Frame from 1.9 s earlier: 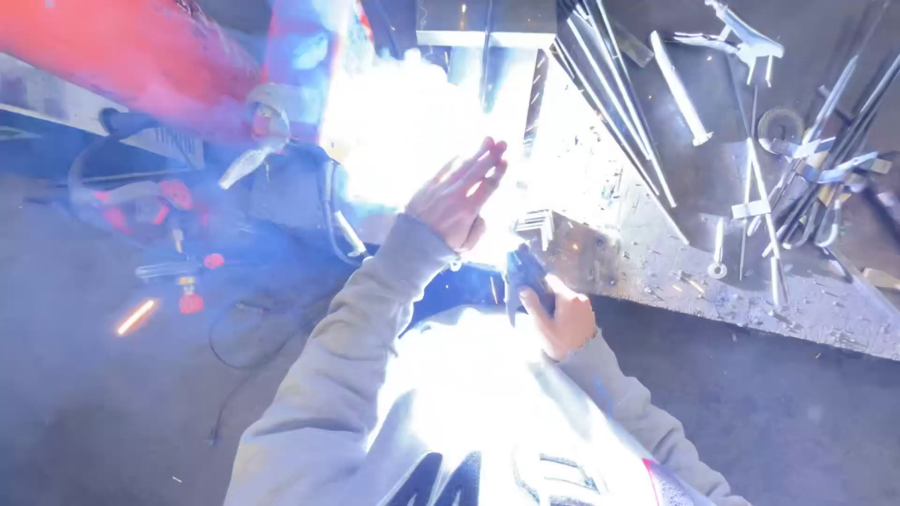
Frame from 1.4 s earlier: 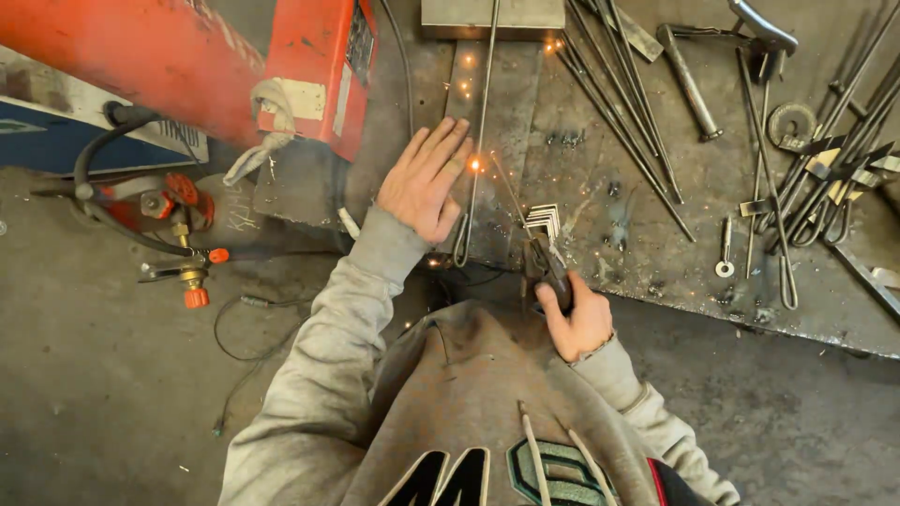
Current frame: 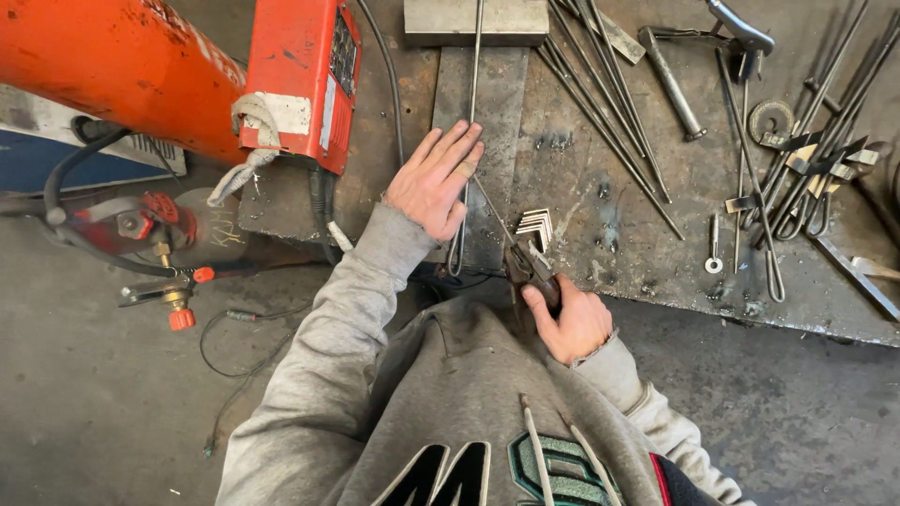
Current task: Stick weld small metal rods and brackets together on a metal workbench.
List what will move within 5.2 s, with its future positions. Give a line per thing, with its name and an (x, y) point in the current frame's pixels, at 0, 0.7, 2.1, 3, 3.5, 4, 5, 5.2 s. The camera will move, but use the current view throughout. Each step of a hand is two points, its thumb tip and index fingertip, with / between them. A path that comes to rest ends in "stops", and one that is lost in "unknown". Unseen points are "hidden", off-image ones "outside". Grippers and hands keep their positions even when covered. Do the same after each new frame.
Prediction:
left hand: (453, 202)/(476, 142) (463, 210)/(486, 151) (478, 221)/(501, 166) (449, 203)/(473, 145) (451, 203)/(473, 147) (462, 212)/(486, 156) (477, 221)/(499, 169) (476, 218)/(501, 169)

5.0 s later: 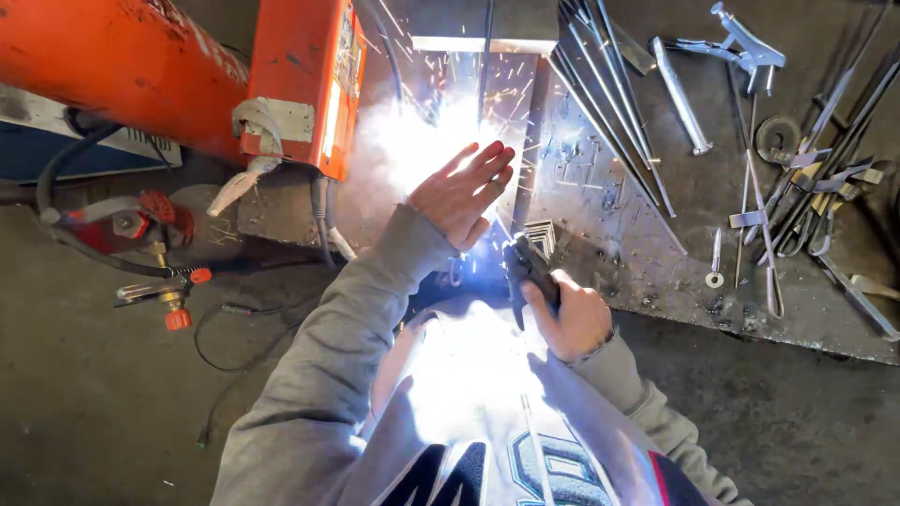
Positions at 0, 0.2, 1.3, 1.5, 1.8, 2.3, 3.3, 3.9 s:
electrode holder with welding electrode: (527, 267) (528, 267) (569, 274) (583, 274) (592, 277) (591, 281) (580, 289) (503, 318)
looped metal rod with small bracket: (481, 112) (481, 112) (481, 151) (482, 154) (479, 157) (473, 155) (477, 154) (440, 131)
left hand: (481, 218)/(507, 167) (480, 215)/(508, 167) (460, 268)/(438, 273) (461, 271)/(439, 279) (460, 272)/(436, 276) (447, 283)/(445, 279) (506, 273)/(485, 284) (433, 244)/(425, 242)
right hand: (524, 290)/(548, 294) (526, 288)/(549, 286) (569, 294)/(588, 285) (583, 294)/(601, 284) (592, 297)/(611, 291) (592, 301)/(611, 302) (579, 309)/(601, 296) (491, 338)/(523, 326)

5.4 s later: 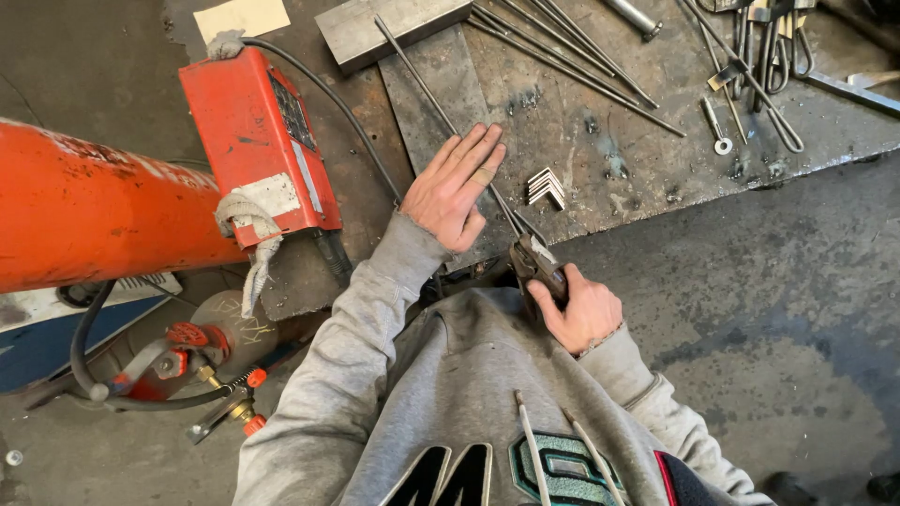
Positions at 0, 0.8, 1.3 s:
left hand: (469, 209)/(499, 142) (484, 220)/(512, 157) (483, 219)/(516, 161)

